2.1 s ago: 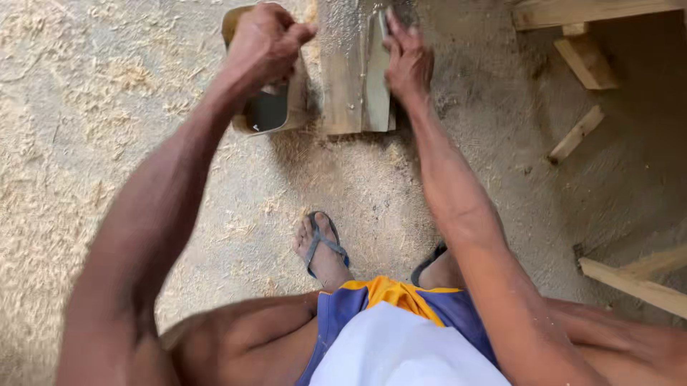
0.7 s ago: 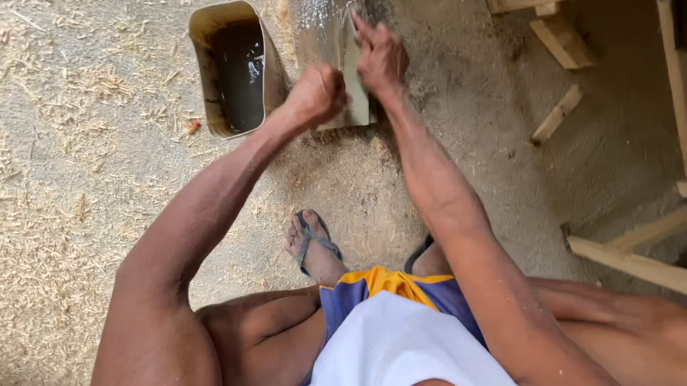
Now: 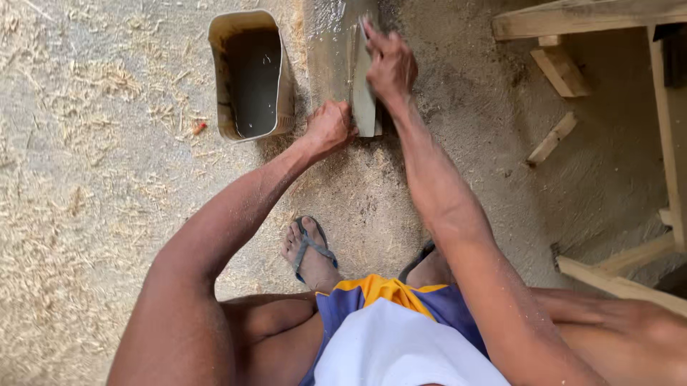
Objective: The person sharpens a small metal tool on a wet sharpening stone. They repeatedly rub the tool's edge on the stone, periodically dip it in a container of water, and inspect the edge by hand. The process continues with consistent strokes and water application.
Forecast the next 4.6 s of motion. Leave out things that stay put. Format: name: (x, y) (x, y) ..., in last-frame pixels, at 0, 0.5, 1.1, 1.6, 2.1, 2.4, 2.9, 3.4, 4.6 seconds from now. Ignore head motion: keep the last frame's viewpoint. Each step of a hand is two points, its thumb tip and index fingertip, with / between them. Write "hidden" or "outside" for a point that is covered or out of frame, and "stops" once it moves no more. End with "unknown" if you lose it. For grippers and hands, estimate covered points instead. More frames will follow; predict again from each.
small slotted metal blade: (366, 29) (366, 113) (370, 28) (370, 112) (367, 26) (372, 69) (366, 37) (368, 116) (369, 39)
left hand: (358, 120)/(345, 114) (357, 123)/(346, 117) (353, 124)/(338, 133) (356, 123)/(343, 125) (358, 122)/(346, 121) (357, 122)/(347, 120) (355, 124)/(345, 124) stops
right hand: (371, 54)/(362, 39) (378, 84)/(360, 74) (378, 58)/(363, 23) (373, 62)/(363, 35) (372, 56)/(361, 35) (376, 63)/(363, 35) (369, 65)/(363, 41) (370, 99)/(361, 73) (369, 66)/(360, 39)

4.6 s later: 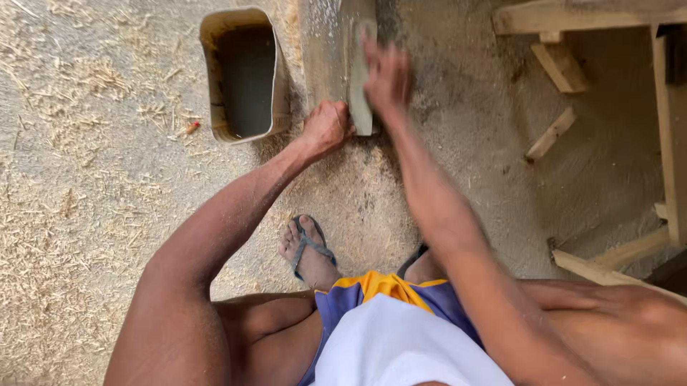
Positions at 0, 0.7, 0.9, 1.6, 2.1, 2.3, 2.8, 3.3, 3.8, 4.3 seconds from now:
small slotted metal blade: (366, 34) (363, 59) (364, 112) (381, 19) (372, 75) (375, 82) (368, 83) (362, 94) (330, 80) (348, 53)
small slotted metal blade: hidden hidden hidden hidden hidden hidden (326, 146) (318, 146) (293, 133) (302, 120)
short wooden block with slanted end: (560, 66) (560, 66) (560, 66) (560, 66) (560, 66) (560, 66) (560, 66) (560, 66) (558, 61) (447, 91)
left hand: (350, 120)/(340, 120) (354, 122)/(344, 119) (355, 124)/(344, 116) (346, 102)/(343, 102) (355, 82)/(350, 82) (361, 94)/(356, 98) (359, 103)/(358, 109) (348, 113)/(345, 101) (320, 99)/(318, 84) (329, 77)/(329, 56)
right hand: (366, 62)/(356, 34) (373, 78)/(356, 52) (368, 89)/(358, 67) (382, 19)/(378, 1) (411, 47)/(377, 68) (405, 57)/(385, 80) (353, 83)/(360, 83) (397, 81)/(396, 78) (549, 85)/(576, 51) (447, 98)/(468, 78)

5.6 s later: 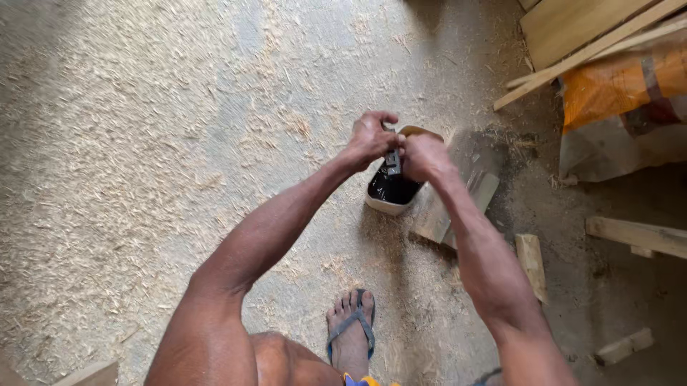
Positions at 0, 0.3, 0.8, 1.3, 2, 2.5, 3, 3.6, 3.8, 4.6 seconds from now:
small slotted metal blade: (393, 161) (465, 190) (471, 222) (465, 223) (467, 225) (488, 190) (463, 238) (485, 179) (460, 233) (484, 197)
left hand: (401, 137)/(394, 120) (413, 160)/(418, 149) (409, 173)/(416, 167) (458, 208)/(475, 200) (422, 247)/(423, 248) (441, 249)/(433, 245) (442, 245)/(437, 238) (445, 242)/(437, 237) (442, 241)/(436, 238) (439, 248)/(432, 246)
right hand: (414, 163)/(410, 153) (457, 188)/(460, 188) (465, 230)/(477, 217) (461, 230)/(475, 210) (468, 233)/(481, 207) (481, 207)/(486, 186) (470, 223)/(479, 200) (476, 210)/(485, 188) (468, 230)/(475, 207) (476, 221)/(483, 197)

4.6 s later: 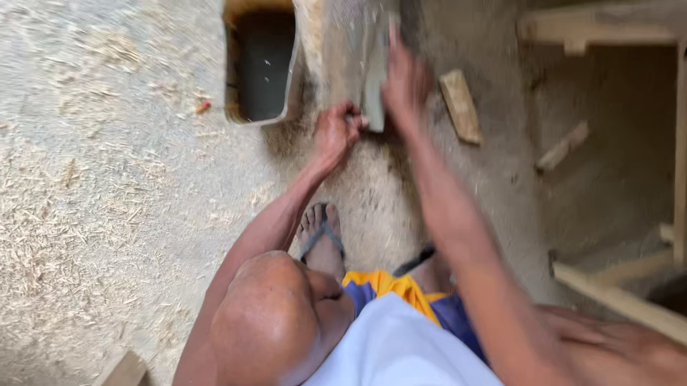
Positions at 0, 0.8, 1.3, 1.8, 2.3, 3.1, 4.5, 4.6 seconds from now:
small slotted metal blade: (391, 32) (387, 7) (384, 79) (381, 86) (383, 7) (381, 7) (385, 35) (382, 9)
right hand: (392, 69)/(389, 33) (391, 44)/(390, 21) (392, 75)/(392, 46) (392, 85)/(391, 52) (387, 50)/(387, 16) (390, 53)/(389, 20) (388, 72)/(384, 41) (388, 55)/(385, 28)

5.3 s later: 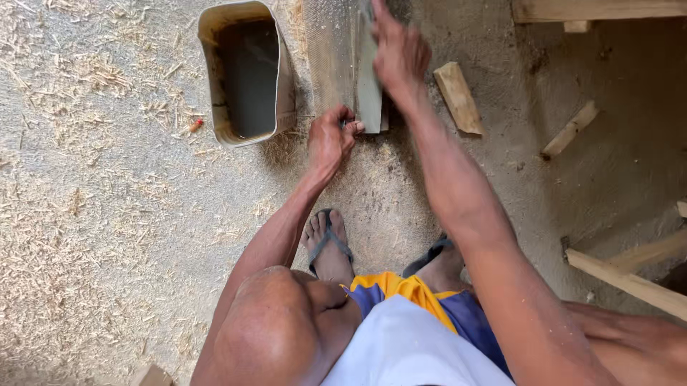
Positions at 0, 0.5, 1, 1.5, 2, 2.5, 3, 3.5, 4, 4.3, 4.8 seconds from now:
small slotted metal blade: (370, 13) (374, 28) (375, 104) (375, 27) (373, 8) (375, 99) (374, 63) (371, 9) (370, 75) (371, 1) (375, 99)
right hand: (382, 50)/(374, 19) (382, 59)/(374, 28) (384, 87)/(376, 56) (381, 59)/(375, 27) (381, 48)/(374, 25) (384, 87)/(374, 53) (382, 76)/(374, 44) (378, 33)/(369, 12) (380, 72)/(373, 39) (380, 43)/(371, 16) (378, 85)/(375, 53)

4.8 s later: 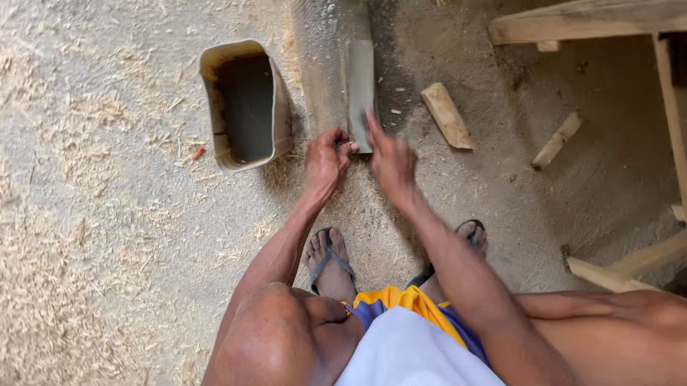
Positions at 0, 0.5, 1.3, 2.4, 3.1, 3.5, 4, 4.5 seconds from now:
small slotted metal blade: (368, 121) (365, 100) (239, 87) (247, 68) (361, 101) (361, 105) (367, 77) (369, 80)
small slotted metal blade: (338, 145) (338, 145) (336, 185) (259, 154) (295, 133) (317, 121) (339, 137) hidden
left hand: (352, 145)/(344, 142) (353, 140)/(344, 138) (336, 165)/(333, 153) (230, 129)/(232, 115) (253, 89)/(257, 78) (302, 80)/(310, 67) (351, 136)/(343, 128) (309, 105)/(312, 102)
right hand: (371, 109)/(366, 80) (373, 104)/(367, 75) (267, 84)/(257, 72) (253, 73)/(243, 70) (365, 97)/(371, 86) (368, 106)/(363, 100) (372, 104)/(376, 77) (373, 90)/(361, 78)

